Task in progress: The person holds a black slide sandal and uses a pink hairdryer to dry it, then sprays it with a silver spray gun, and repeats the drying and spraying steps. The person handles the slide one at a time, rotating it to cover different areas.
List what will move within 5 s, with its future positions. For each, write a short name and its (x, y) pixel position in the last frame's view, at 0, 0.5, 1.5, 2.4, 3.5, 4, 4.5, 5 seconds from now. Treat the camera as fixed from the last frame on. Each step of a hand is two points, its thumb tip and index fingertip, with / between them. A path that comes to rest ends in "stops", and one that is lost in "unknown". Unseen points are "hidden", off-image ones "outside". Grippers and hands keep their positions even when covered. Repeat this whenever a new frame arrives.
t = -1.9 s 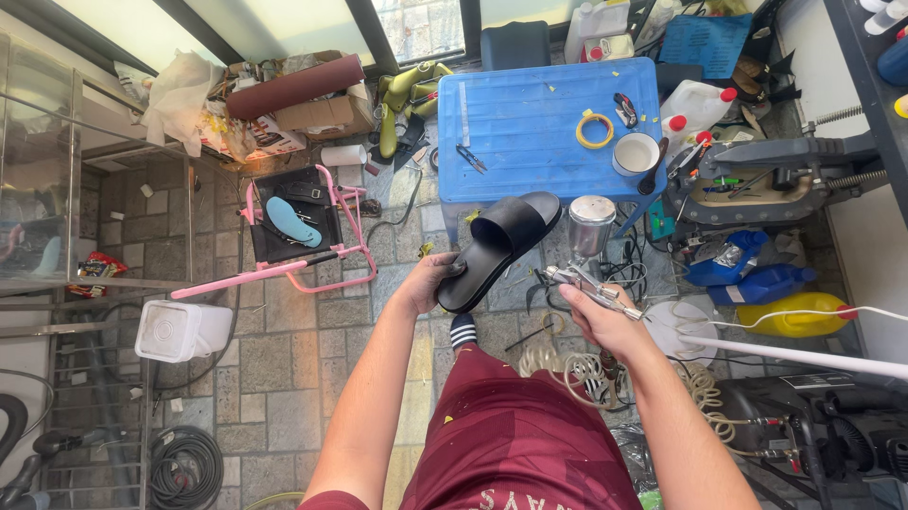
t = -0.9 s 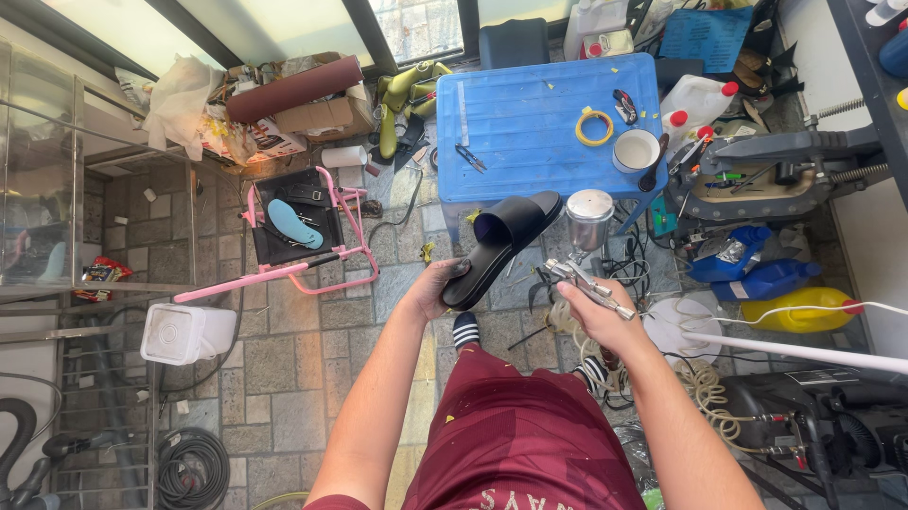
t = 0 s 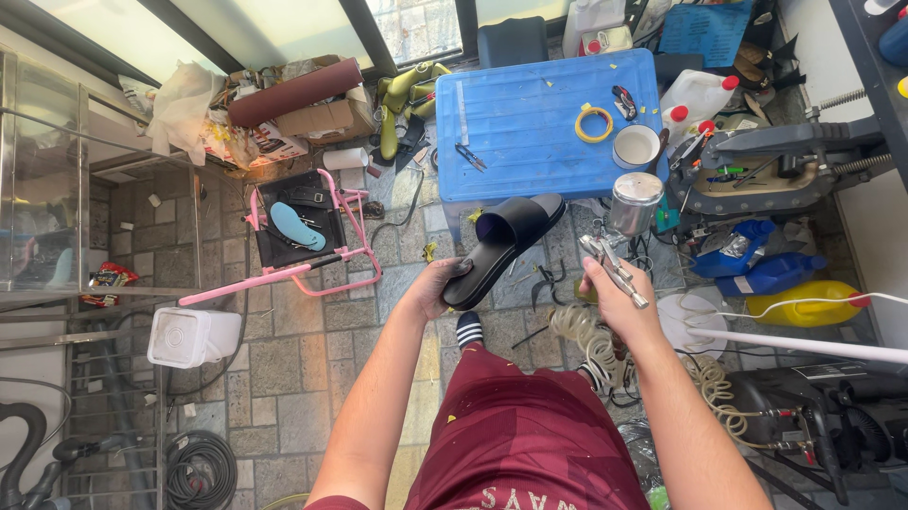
silver spray gun: (616, 255) (583, 265) (563, 252) (574, 253) (584, 247) (586, 255) (589, 255) (592, 250)
left hand: (468, 263)/(474, 263) (479, 262)/(466, 250) (498, 264)/(483, 256) (501, 258)/(484, 247) (501, 254)/(485, 242) stops
right hand: (587, 261)/(588, 281) (561, 277)/(560, 293) (541, 263)/(545, 285) (549, 260)/(549, 283) (557, 254)/(558, 276) (562, 264)/(563, 286) (564, 263)/(565, 284) (567, 257)/(567, 279)

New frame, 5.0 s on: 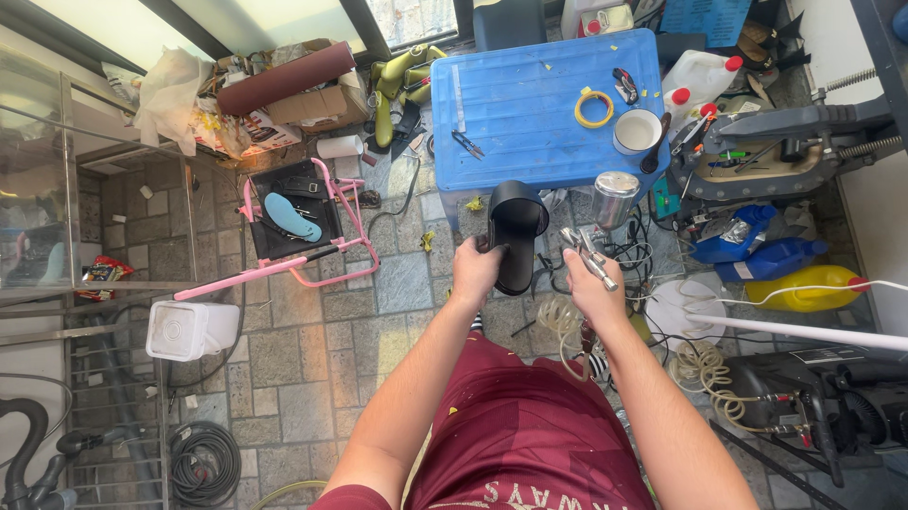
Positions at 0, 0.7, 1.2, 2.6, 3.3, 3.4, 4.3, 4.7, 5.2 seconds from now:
black slide sandal: (515, 237) (513, 240) (512, 230) (514, 238) (517, 262) (519, 268) (516, 258) (506, 248) (509, 245)
silver spray gun: (593, 244) (571, 242) (556, 247) (590, 255) (664, 244) (662, 241) (635, 256) (610, 258) (593, 254)
left hand: (504, 247)/(491, 235) (508, 254)/(490, 240) (506, 263)/(486, 244) (494, 256)/(483, 239) (470, 274)/(483, 250) (472, 278)/(486, 253) (484, 236)/(493, 236) stops
right hand: (568, 251)/(568, 273) (545, 252)/(549, 273) (533, 259)/(540, 281) (564, 262)/(559, 277) (607, 258)/(620, 262) (600, 256)/(622, 260) (599, 263)/(597, 276) (580, 264)/(583, 291) (565, 259)/(567, 282)

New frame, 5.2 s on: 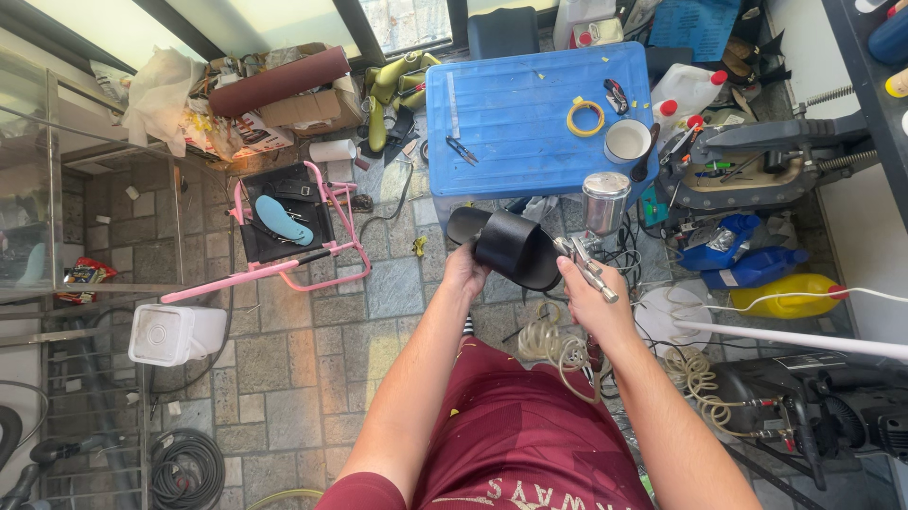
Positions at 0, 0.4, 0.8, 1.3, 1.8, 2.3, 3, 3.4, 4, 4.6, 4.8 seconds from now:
black slide sandal: (504, 248) (503, 248) (503, 247) (502, 244) (499, 239) (496, 236) (499, 238) (497, 244) (526, 243) (569, 284) (584, 267)
silver spray gun: (590, 255) (587, 254) (581, 257) (573, 262) (563, 269) (558, 273) (570, 271) (592, 258) (658, 249) (742, 269) (764, 312)
left hand: (474, 237)/(484, 234) (474, 236)/(483, 233) (474, 236)/(484, 233) (474, 235)/(483, 232) (472, 233)/(482, 231) (470, 228)/(481, 228) (468, 232)/(480, 232) (466, 233)/(474, 234) (447, 232)/(474, 230) (527, 304)/(543, 280) (550, 294)/(560, 271)
right hand: (563, 260)/(564, 282) (559, 261)/(560, 281) (555, 266)/(559, 289) (547, 273)/(557, 299) (539, 281)/(550, 305) (535, 285)/(546, 308) (543, 282)/(553, 307) (563, 267)/(570, 290) (599, 264)/(622, 263) (694, 272)/(690, 275) (726, 307)/(715, 319)

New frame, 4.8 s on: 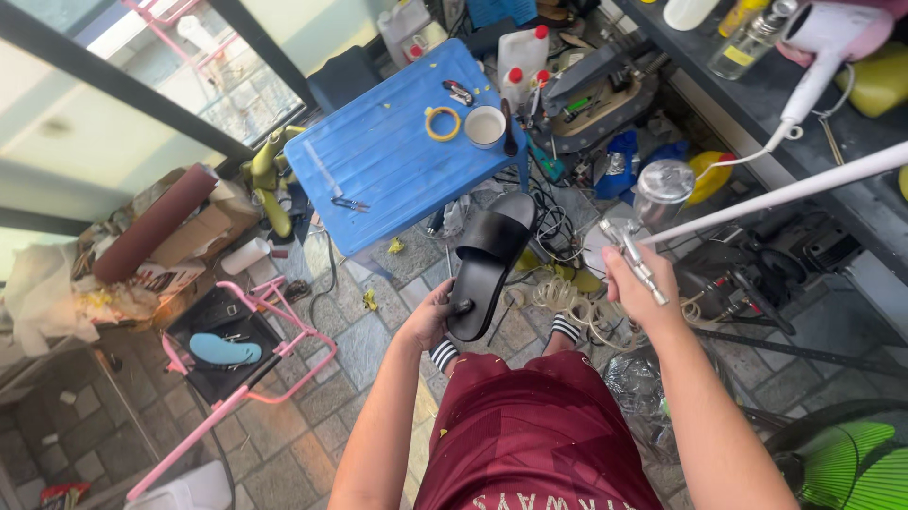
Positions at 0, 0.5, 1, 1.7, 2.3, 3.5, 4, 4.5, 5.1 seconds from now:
black slide sandal: (490, 265) (482, 256) (478, 246) (485, 241) (484, 241) (480, 254) (433, 256) (418, 251) (397, 251)
silver spray gun: (638, 242) (789, 307) outside outside outside hidden hidden hidden hidden
pink hairdryer: (834, 37) (834, 37) (834, 37) (834, 37) (834, 37) (816, 67) (685, 144) (567, 213) (456, 250)
left hand: (469, 304)/(473, 277) (472, 294)/(470, 270) (465, 283)/(466, 262) (472, 278)/(474, 259) (468, 275)/(471, 254) (475, 292)/(464, 268) (423, 310)/(405, 290) (393, 310)/(382, 288) (370, 304)/(349, 285)
right hand: (608, 252)/(606, 265) (734, 313)/(756, 308) (899, 325)/outside outside outside (719, 156)/(763, 140) unknown

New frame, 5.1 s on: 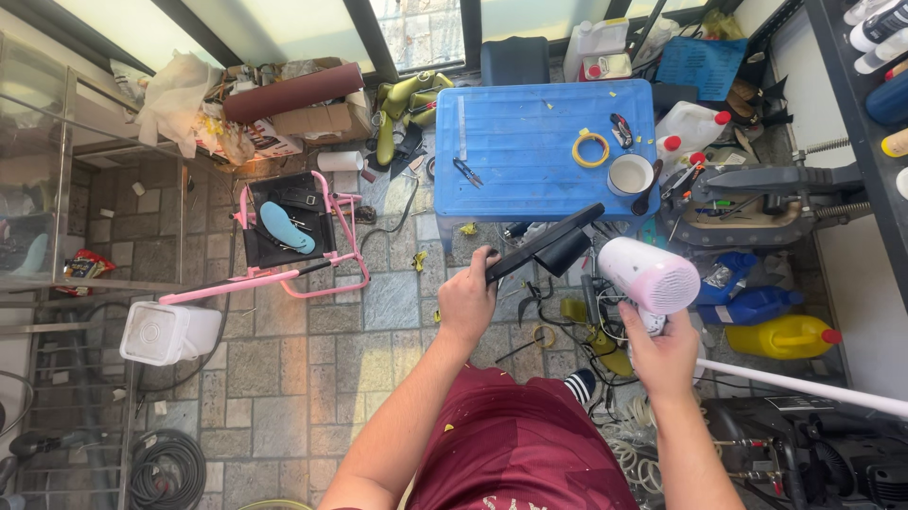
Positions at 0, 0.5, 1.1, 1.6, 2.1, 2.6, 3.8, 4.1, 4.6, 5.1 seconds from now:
black slide sandal: (546, 245) (537, 254) (531, 253) (531, 255) (529, 254) (525, 255) (520, 256) (520, 259) (522, 269) (521, 268)
pink hairdryer: (648, 279) (615, 279) (600, 285) (603, 277) (594, 277) (579, 276) (606, 265) (608, 269) (614, 265) (604, 260)
left hand: (492, 277)/(488, 251) (481, 283)/(486, 249) (476, 283)/(480, 248) (476, 284)/(479, 246) (472, 282)/(476, 243) (473, 285)/(473, 241) (475, 285)/(474, 258) (475, 288)/(471, 260) (487, 296)/(481, 272) (488, 295)/(486, 275)
right hand: (625, 311)/(640, 293) (605, 310)/(612, 292) (585, 318)/(591, 306) (587, 310)/(590, 301) (578, 309)/(581, 300) (570, 310)/(574, 299) (592, 299)/(597, 289) (592, 305)/(594, 299) (599, 298)/(602, 292) (593, 294)/(597, 286)

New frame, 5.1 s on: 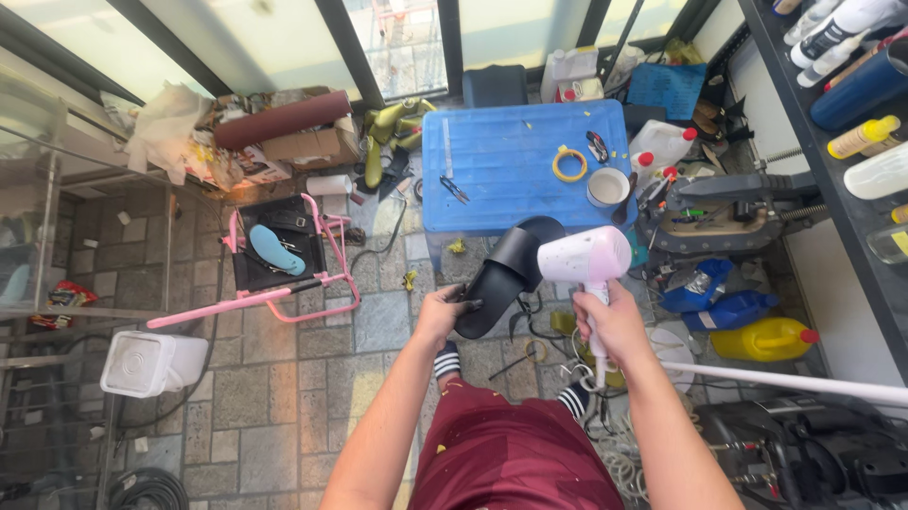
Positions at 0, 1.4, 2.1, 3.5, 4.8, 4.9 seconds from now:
left hand: (477, 303)/(474, 284) (473, 302)/(470, 287) (471, 301)/(471, 286) (471, 299)/(478, 292) (484, 300)/(490, 295) (490, 307)/(491, 293)
right hand: (576, 294)/(580, 287) (571, 282)/(581, 262) (575, 288)/(583, 271) (582, 291)/(585, 272) (591, 296)/(597, 274) (595, 301)/(598, 276)

